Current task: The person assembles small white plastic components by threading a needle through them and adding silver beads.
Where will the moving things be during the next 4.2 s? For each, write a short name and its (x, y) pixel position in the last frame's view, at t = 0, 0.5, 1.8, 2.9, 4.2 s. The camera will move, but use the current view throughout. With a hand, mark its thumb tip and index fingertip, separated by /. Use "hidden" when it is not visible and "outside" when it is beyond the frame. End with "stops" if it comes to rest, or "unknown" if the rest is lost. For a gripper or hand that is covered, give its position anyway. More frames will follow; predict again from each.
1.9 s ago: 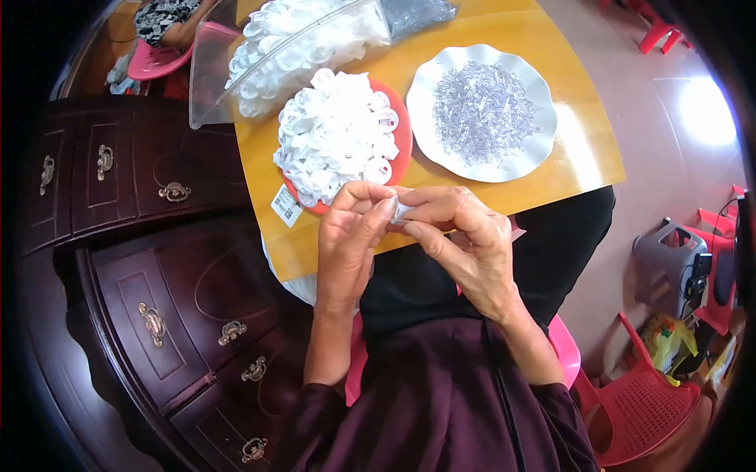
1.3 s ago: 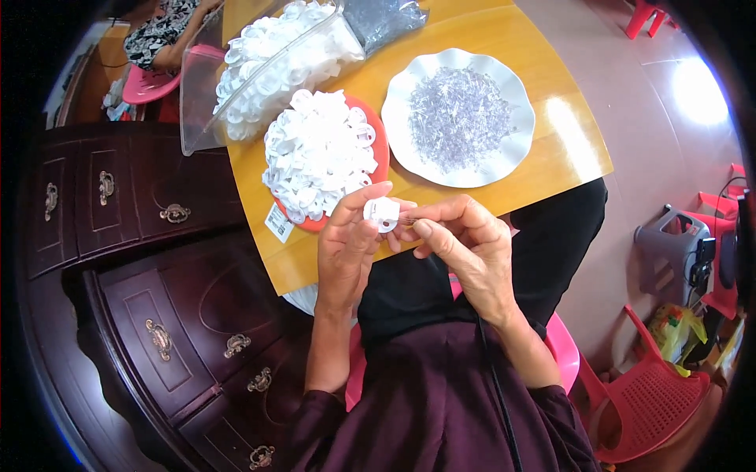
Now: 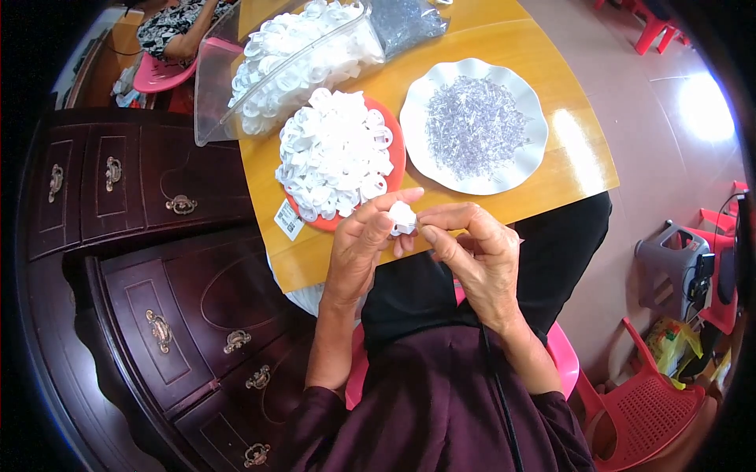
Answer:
small white plastic component: (402, 218) (411, 225) (431, 233) hidden hidden
left hand: (381, 210)/(412, 191) (405, 222)/(420, 200) (426, 256)/(424, 220) (341, 133)/(336, 100) (447, 176)/(452, 164)
right hand: (425, 233)/(428, 223) (431, 236)/(436, 228) (447, 233)/(443, 230) (489, 194)/(504, 173) (499, 155)/(505, 147)

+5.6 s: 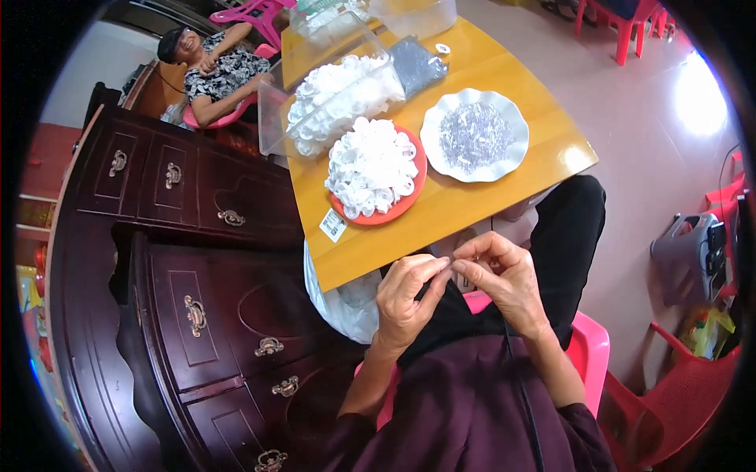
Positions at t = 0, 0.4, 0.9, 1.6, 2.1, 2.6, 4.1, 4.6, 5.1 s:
small white plastic component: hidden hidden hidden (354, 213) (345, 204) (407, 223) (439, 212) (439, 214) (448, 214)
thin silver metal pins: (450, 262) (445, 276) (438, 273) hidden hidden (423, 223) (448, 214) (449, 216) (459, 216)
left hand: (445, 271)/(442, 262) (440, 280)/(436, 274) (428, 277)/(425, 275) (366, 217)/(348, 202) (351, 213)/(333, 196) (395, 229)/(397, 204) (430, 224)/(433, 199) (436, 228)/(434, 199) (449, 231)/(442, 197)
right hand: (457, 264)/(460, 258) (451, 282)/(452, 272) (449, 276)/(453, 270) (469, 233)/(473, 236) (458, 227)/(462, 225) (434, 229)/(435, 219) (455, 221)/(459, 213) (457, 223)/(460, 214) (466, 215)/(465, 211)

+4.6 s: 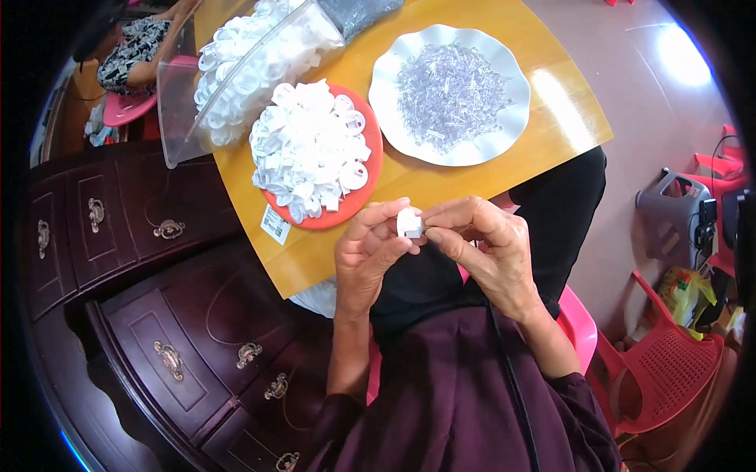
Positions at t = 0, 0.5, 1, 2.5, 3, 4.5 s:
small white plastic component: (409, 223) (422, 225) (433, 227) hidden hidden hidden
thin silver metal pins: (423, 228) (437, 228) (443, 227) hidden hidden hidden
left hand: (406, 240)/(399, 197) (424, 247)/(411, 200) (437, 250)/(429, 211) (217, 65)/(226, 49) (254, 95)/(252, 76) (401, 259)/(397, 252)
right hand: (435, 237)/(438, 224) (447, 229)/(444, 218) (449, 232)/(453, 230) (470, 67)/(475, 65) (485, 87)/(489, 93) (420, 239)/(413, 254)

